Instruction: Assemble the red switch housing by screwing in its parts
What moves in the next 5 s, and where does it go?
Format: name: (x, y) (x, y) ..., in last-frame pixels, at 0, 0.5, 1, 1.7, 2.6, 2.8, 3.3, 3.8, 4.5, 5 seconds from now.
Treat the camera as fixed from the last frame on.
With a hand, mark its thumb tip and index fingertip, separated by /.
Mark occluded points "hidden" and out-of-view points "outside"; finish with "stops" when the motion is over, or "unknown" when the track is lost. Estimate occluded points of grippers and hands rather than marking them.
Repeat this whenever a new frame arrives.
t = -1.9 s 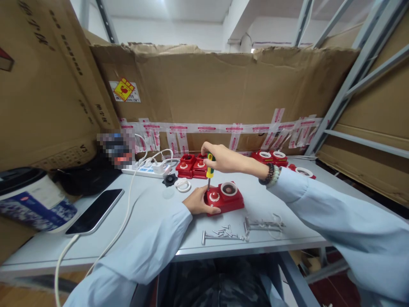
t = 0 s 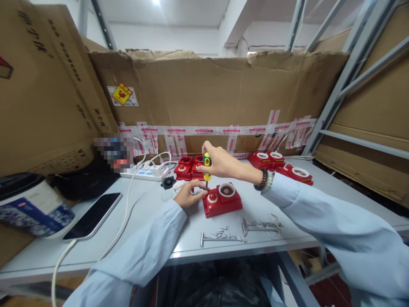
green and yellow screwdriver: (207, 171) (204, 166) (224, 156) (214, 177) (214, 180) (214, 181) (212, 186) (207, 188) (211, 188) (211, 186)
silver screw: (207, 190) (206, 187) (226, 229) hidden hidden hidden hidden hidden hidden hidden
left hand: (207, 192)/(208, 190) (208, 187)/(205, 190) (228, 235)/(227, 232) (219, 213)/(218, 193) stops
right hand: (203, 168)/(203, 155) (205, 163)/(198, 150) (220, 148)/(222, 135) (210, 174)/(210, 161) (210, 176)/(212, 165) (211, 175)/(212, 164) (201, 170)/(215, 172) (196, 177)/(203, 176) (206, 173)/(201, 168) (208, 183)/(192, 166)

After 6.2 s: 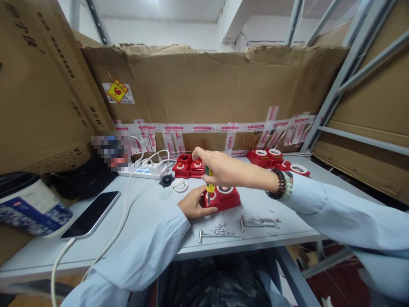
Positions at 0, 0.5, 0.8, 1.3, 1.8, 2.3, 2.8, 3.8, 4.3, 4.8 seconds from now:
green and yellow screwdriver: (210, 182) (208, 180) (208, 179) (207, 175) (208, 176) (248, 147) (242, 171) (247, 167) stops
red housing cover with white ring: (222, 194) (222, 194) (222, 194) (222, 194) (222, 194) (222, 194) (222, 194) (227, 166) stops
round black switch knob: hidden hidden hidden hidden hidden (227, 187) (227, 187) (227, 187) (226, 184) (166, 176)
left hand: (217, 209)/(216, 191) (216, 209)/(216, 190) (216, 209)/(216, 191) (208, 203)/(208, 198) (211, 202)/(206, 202) (187, 175)/(188, 175) (204, 207)/(203, 207) (209, 184)/(209, 179) (230, 191)/(230, 179) (172, 177)/(169, 170)
right hand: (208, 177)/(196, 163) (205, 177)/(200, 172) (204, 176)/(198, 164) (205, 182)/(199, 162) (208, 181)/(199, 165) (245, 139)/(250, 127) (231, 183)/(229, 172) (233, 178)/(232, 162) (234, 171)/(236, 161) (233, 172)/(235, 162)

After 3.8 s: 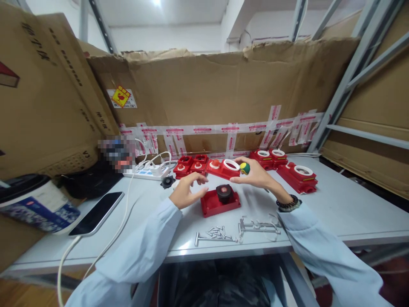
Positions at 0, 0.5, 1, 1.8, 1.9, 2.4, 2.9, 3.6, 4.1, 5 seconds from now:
green and yellow screwdriver: (245, 169) (248, 166) (245, 167) (241, 171) (239, 173) (237, 176) (235, 178) stops
red housing cover with white ring: (224, 168) (228, 163) (226, 165) (218, 165) (215, 166) (219, 188) (218, 187) (208, 176) (212, 179) (212, 179)
round black switch knob: (224, 193) (222, 187) (166, 177) stops
left hand: (207, 186)/(207, 181) (228, 193)/(229, 181) (172, 179)/(170, 171) (186, 177)/(187, 164) (204, 182)/(203, 161) (218, 196)/(215, 171) (219, 198)/(212, 167) (208, 174)/(211, 168) (210, 179)/(211, 167) (214, 189)/(210, 168)
right hand: (231, 180)/(231, 164) (233, 173)/(235, 163) (231, 174)/(234, 163) (225, 180)/(228, 162) (221, 183)/(224, 163) (224, 172)/(223, 179) (224, 172)/(221, 173) (221, 178)/(219, 172) (221, 176)/(219, 176) (222, 186)/(219, 172)

